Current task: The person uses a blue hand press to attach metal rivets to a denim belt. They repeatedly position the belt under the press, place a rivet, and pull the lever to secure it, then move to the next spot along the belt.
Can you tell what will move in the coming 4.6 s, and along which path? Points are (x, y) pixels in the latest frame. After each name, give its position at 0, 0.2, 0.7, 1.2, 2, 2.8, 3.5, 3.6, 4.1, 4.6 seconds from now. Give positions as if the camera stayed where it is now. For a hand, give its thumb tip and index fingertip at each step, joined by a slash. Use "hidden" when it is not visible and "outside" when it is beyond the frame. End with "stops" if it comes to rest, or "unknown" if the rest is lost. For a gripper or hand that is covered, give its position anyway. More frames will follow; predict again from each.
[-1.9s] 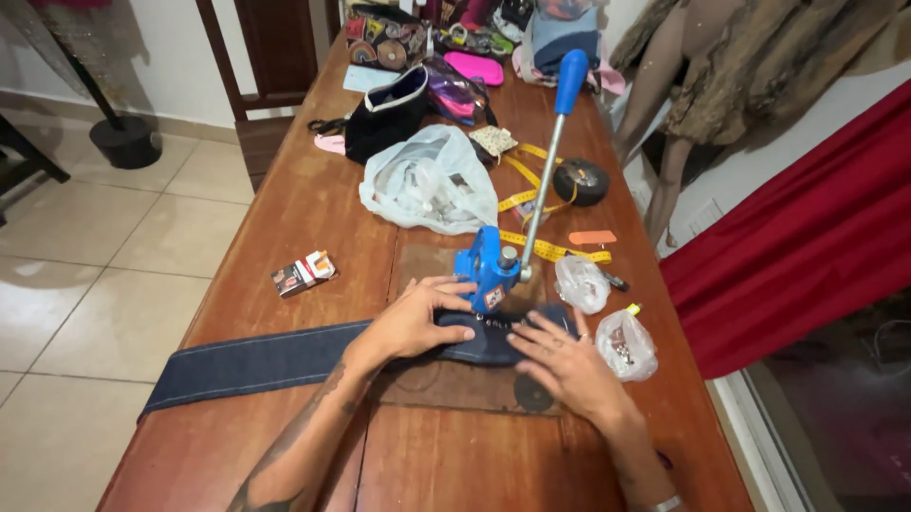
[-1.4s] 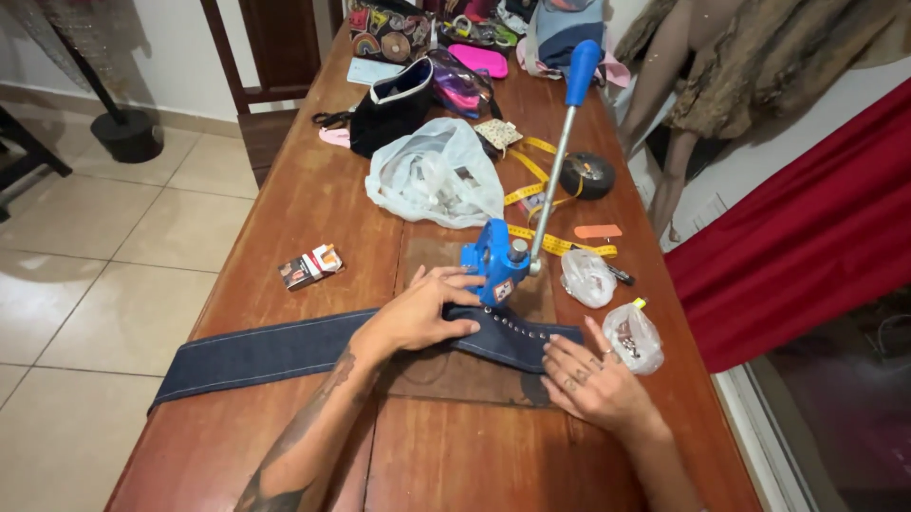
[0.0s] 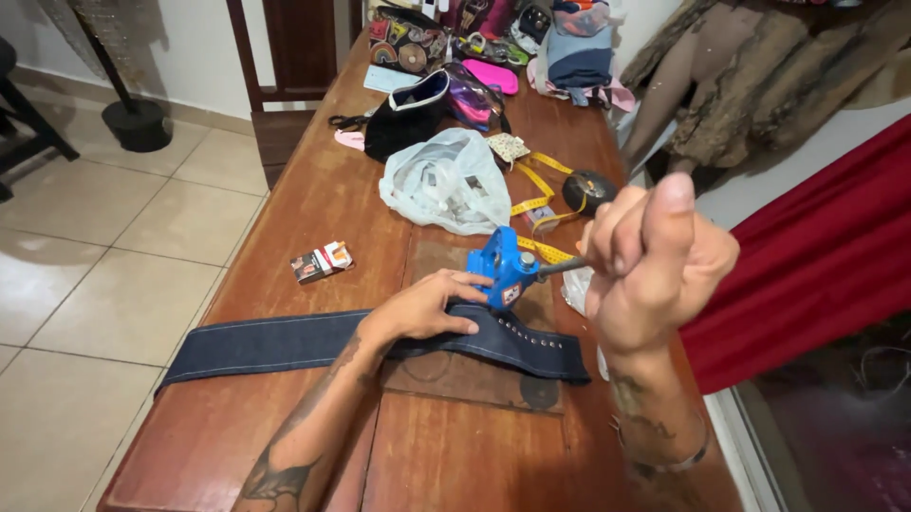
dark denim belt with rivets: (356, 336) (383, 341) (382, 328) (387, 333) (362, 338) (354, 342) (363, 337) (359, 344) (366, 338) (358, 346)
left hand: (475, 330)/(492, 303) (463, 313)/(479, 287) (456, 301)/(447, 310) (458, 303)/(447, 308) (442, 304)/(492, 297) (449, 298)/(495, 297) (463, 285)/(471, 269) (466, 287)/(462, 284) (477, 306)/(458, 314) (485, 304)/(475, 309)
right hand: (679, 184)/(631, 276) (659, 232)/(622, 311) (626, 300)/(593, 361) (588, 382)/(579, 421) (541, 392)/(533, 418) (536, 402)/(576, 430) (610, 101)/(589, 90) (582, 183)/(581, 166) (496, 302)/(497, 312) (481, 310)/(483, 309)

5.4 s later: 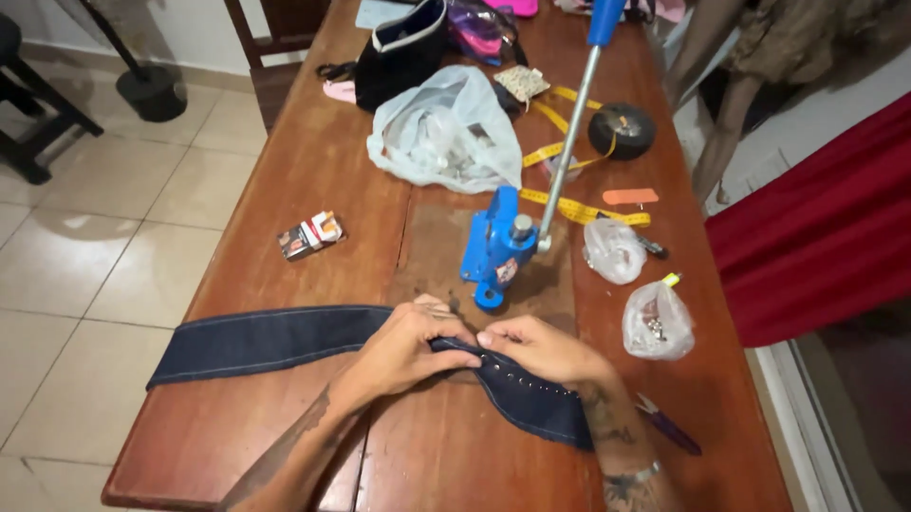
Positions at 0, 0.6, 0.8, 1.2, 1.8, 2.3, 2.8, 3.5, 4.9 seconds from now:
dark denim belt with rivets: (367, 327) (351, 344) (350, 346) (346, 338) (334, 347) (333, 344) (333, 348) (327, 355) (370, 379)
left hand: (480, 362)/(477, 352) (469, 366)/(471, 363) (471, 360)/(475, 356) (469, 358)/(456, 352) (461, 350)/(461, 349) (463, 353)/(459, 354) (461, 354)/(456, 355) (455, 360)/(454, 356) (453, 363)/(448, 365)
right hand: (484, 339)/(499, 359) (475, 337)/(474, 345) (476, 333)/(476, 339) (474, 327)/(489, 350) (469, 333)/(461, 334) (468, 349)/(465, 339) (472, 340)/(465, 330) (503, 294)/(513, 278) (544, 419)/(548, 402)

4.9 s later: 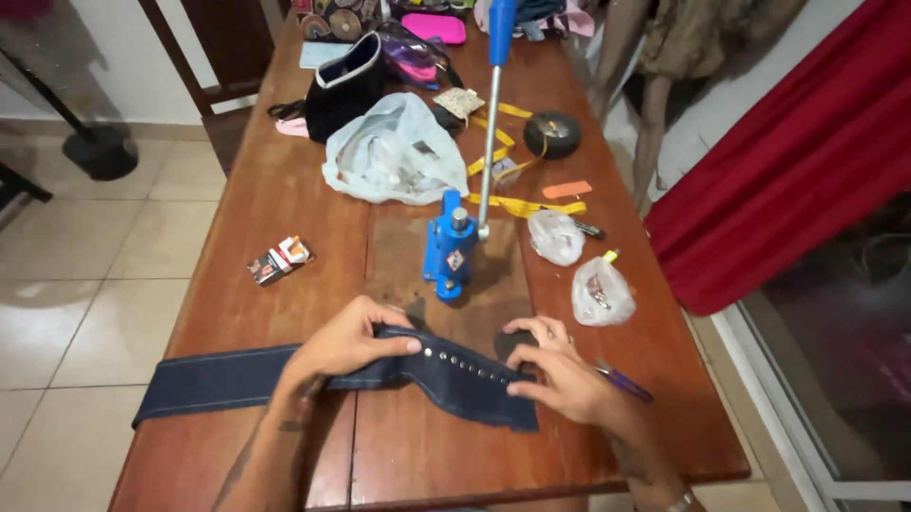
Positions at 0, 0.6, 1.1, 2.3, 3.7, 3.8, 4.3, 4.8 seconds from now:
dark denim belt with rivets: (349, 374) (368, 368) (382, 353) (379, 345) (383, 374) (385, 380) (382, 382) (383, 365)
left hand: (421, 345)/(417, 350) (408, 340)/(395, 327) (415, 344)/(403, 323) (431, 350)/(428, 316) (416, 344)/(411, 355) (414, 347)/(407, 359) (424, 352)/(414, 353) (419, 337)/(406, 335)
right hand: (510, 386)/(512, 371) (554, 328)/(548, 308) (494, 355)/(483, 325) (487, 391)/(483, 346) (612, 320)/(603, 315) (614, 325)/(605, 314) (595, 329)/(588, 318) (588, 334)/(597, 320)

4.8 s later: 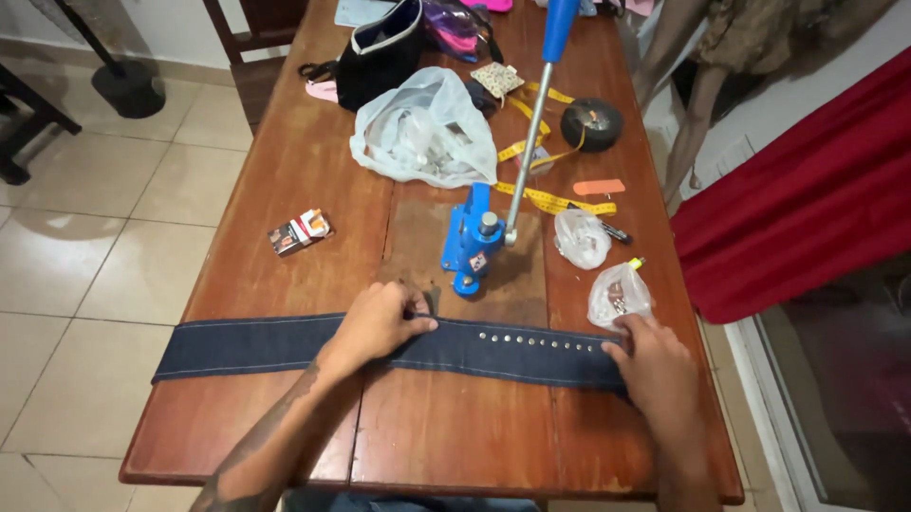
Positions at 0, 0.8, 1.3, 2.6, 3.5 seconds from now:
dark denim belt with rivets: (396, 350) (391, 352) (389, 338) stops
left hand: (434, 328)/(421, 324) (424, 369)/(414, 375) (426, 366)/(419, 367) (405, 355)/(415, 336) (367, 328)/(356, 313)
right hand: (603, 346)/(614, 333) (515, 356)/(513, 362) (522, 348)/(522, 361) (560, 360)/(555, 356) (577, 341)/(578, 319)

